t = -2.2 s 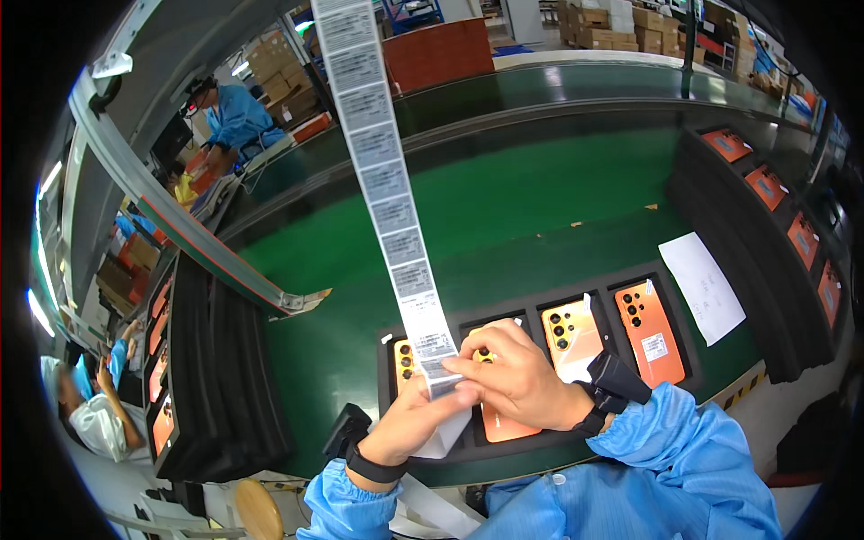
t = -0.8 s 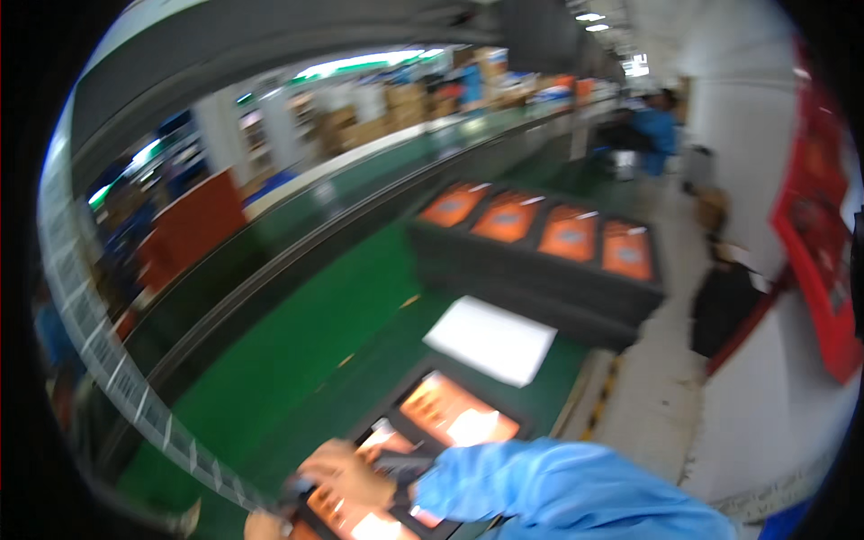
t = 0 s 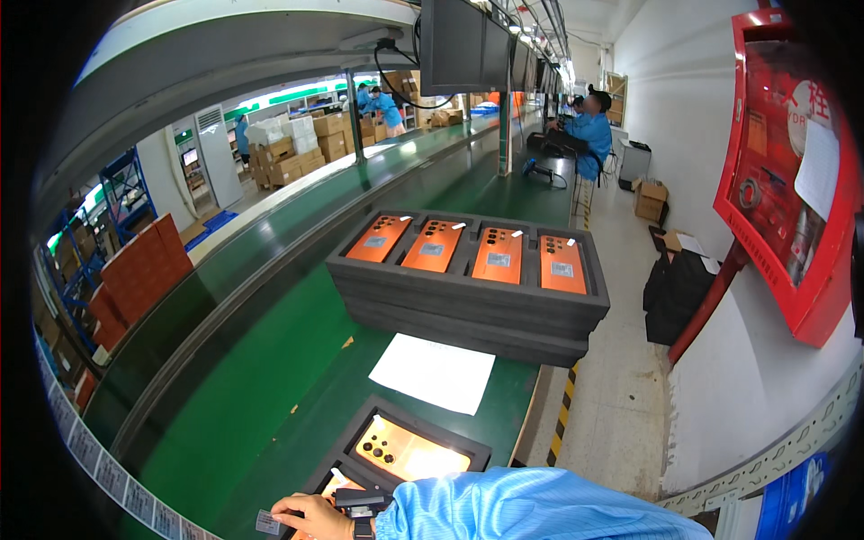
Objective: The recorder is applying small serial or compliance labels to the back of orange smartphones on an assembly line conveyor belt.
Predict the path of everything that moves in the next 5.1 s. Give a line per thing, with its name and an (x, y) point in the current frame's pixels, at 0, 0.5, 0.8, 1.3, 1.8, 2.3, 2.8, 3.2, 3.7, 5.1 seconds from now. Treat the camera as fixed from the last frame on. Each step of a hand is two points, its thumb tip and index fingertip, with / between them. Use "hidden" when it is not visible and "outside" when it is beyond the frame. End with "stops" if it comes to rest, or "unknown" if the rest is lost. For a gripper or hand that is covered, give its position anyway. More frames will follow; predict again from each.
long strip of labels: (101, 466) hidden hidden outside outside outside outside outside outside hidden
small silver label: (269, 522) (272, 525) outside outside outside outside outside outside outside outside
right hand: (277, 515)/(274, 510) (287, 510)/(283, 514) (299, 536)/(296, 534) outside outside outside unknown

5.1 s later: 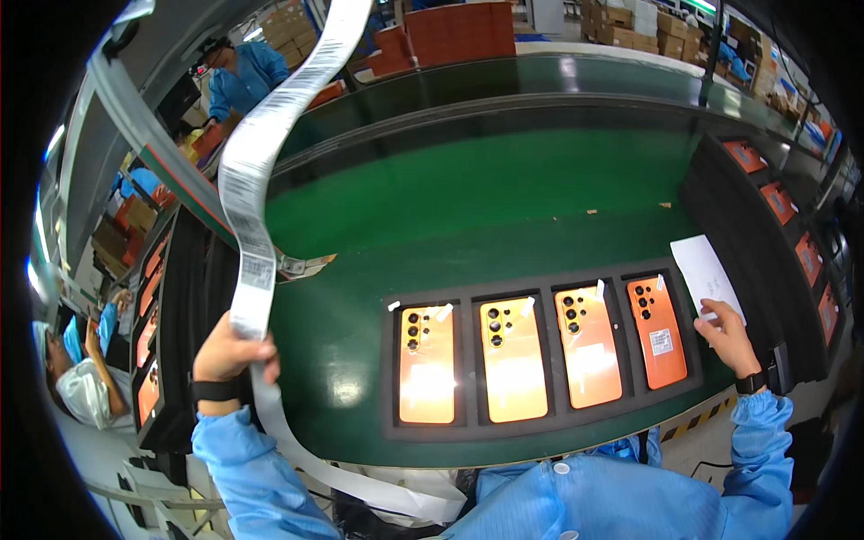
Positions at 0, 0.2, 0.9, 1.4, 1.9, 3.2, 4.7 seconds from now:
long strip of labels: (244, 189) (323, 191) outside stops
small silver label: (427, 373) (427, 373) (648, 214) (758, 102) (742, 143) (750, 150) (750, 150)
black foam tray of phones: (555, 354) (560, 350) (731, 325) (838, 191) (807, 217) (797, 223) (797, 223)
orange smartphone: (656, 332) (662, 330) (792, 334) hidden (843, 294) (849, 316) (849, 316)
white handwritten paper sheet: (706, 277) (706, 277) (706, 277) (706, 277) (706, 277) (691, 301) hidden
left hand: (274, 348)/(278, 336) (285, 360)/(284, 328) (536, 456)/(560, 443) (786, 206)/(762, 205) (784, 253)/(743, 221) (673, 278)/(657, 251) (814, 221)/(813, 197)
right hand: (697, 324)/(701, 301) (682, 347)/(691, 311) (775, 363)/(769, 309) unknown

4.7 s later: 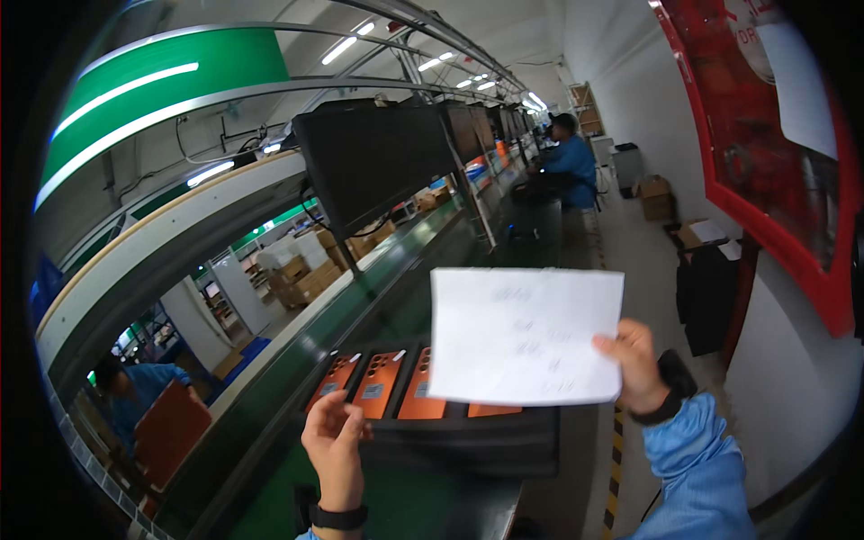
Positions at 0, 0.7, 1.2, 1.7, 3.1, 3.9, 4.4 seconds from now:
orange smartphone: (494, 409) (498, 363) (486, 342) (472, 353) (508, 364) (506, 370) (511, 383)
white handwritten paper sheet: (527, 336) (640, 271) (615, 288) (601, 302) (577, 347) (567, 363) (573, 373)
left hand: (364, 412)/(350, 392) (531, 399)/(515, 354) (496, 372)/(487, 340) (476, 392)/(465, 352) (563, 409)/(527, 367) (454, 426)/(369, 405) (330, 436)/(350, 427)
right hand: (596, 344)/(584, 338) (702, 277)/(690, 258) (674, 290)/(663, 275) (657, 304)/(645, 290) (600, 333)/(588, 313) outside/(436, 530) (421, 516)/(418, 481)

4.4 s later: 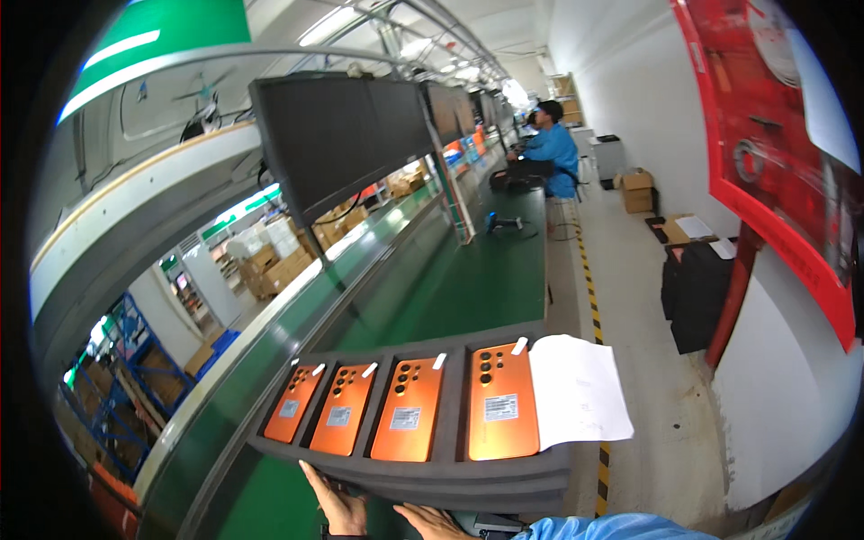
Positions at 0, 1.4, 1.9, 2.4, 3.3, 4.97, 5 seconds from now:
black foam tray of phones: (375, 409) (442, 233) hidden hidden hidden (358, 370) (358, 370)
stack of black foam trays: (398, 489) (474, 280) hidden hidden hidden (437, 353) (437, 353)
right hand: outside/(398, 506) (491, 319)/(489, 311) unknown

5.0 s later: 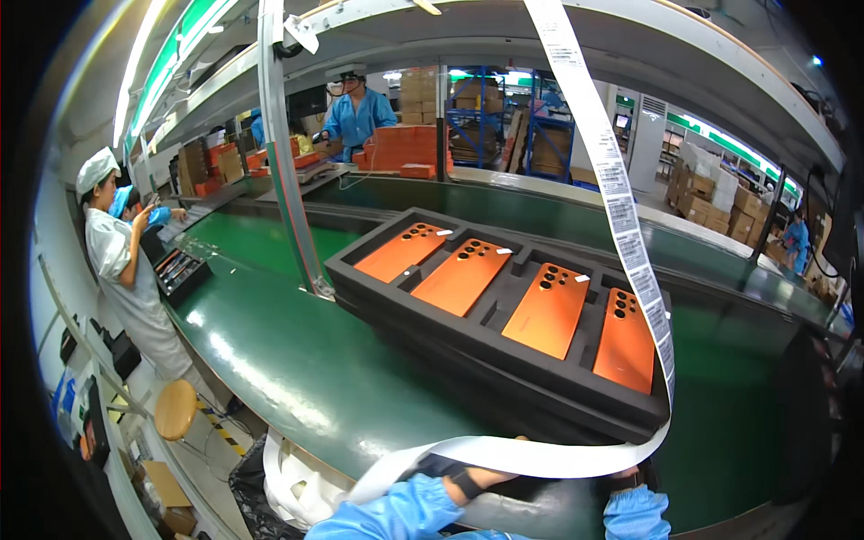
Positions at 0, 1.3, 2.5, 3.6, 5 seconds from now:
long strip of labels: (641, 277) (641, 277) (641, 277) (641, 277) (395, 347)
stack of black foam trays: (497, 381) (503, 367) (501, 345) stops
black foam tray of phones: (501, 292) (527, 284) (519, 268) (474, 456) (476, 442)
left hand: (531, 458)/(539, 454) (362, 319)/(384, 315) (352, 233)/(373, 234) (336, 448)/(338, 429) (343, 512)/(350, 500)
right hand: (644, 416)/(625, 399) (652, 413)/(647, 403) (659, 335)/(654, 315) (588, 504)/(590, 482) (310, 431)/(335, 371)

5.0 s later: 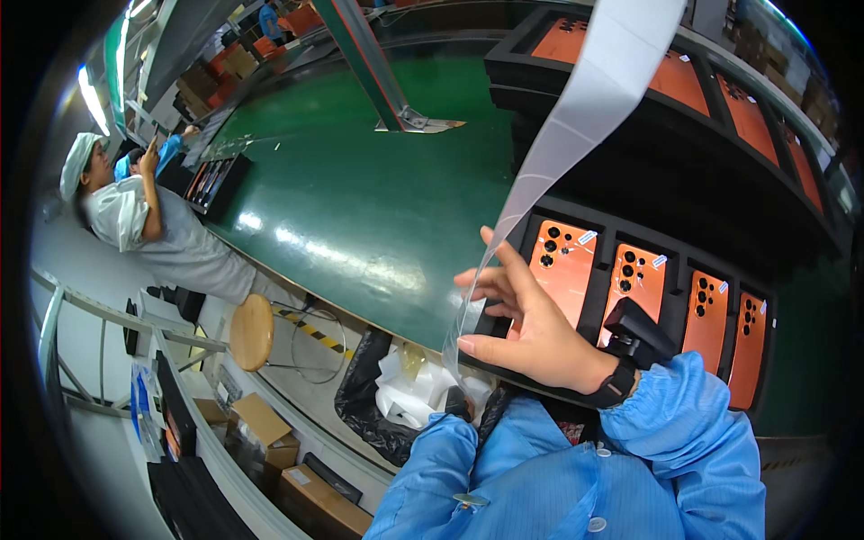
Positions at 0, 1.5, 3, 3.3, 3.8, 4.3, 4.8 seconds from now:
long strip of labels: (533, 182) (568, 18) (377, 146) (521, 176) (498, 119) (468, 49) (457, 149)
small silver label: hidden hidden hidden hidden hidden (482, 360) (585, 363)
left hand: (461, 397)/(466, 380) (494, 278)/(474, 196) (476, 415)/(492, 409) (471, 384)/(491, 380) (478, 362)/(501, 355) (474, 345)/(499, 342) (479, 327)/(485, 301)
right hand: (468, 342)/(487, 233) (509, 160)/(545, 129) (478, 260)/(481, 272) (498, 376)/(498, 356) (511, 391)/(503, 380) (508, 387)/(504, 368) (602, 370)/(611, 361)

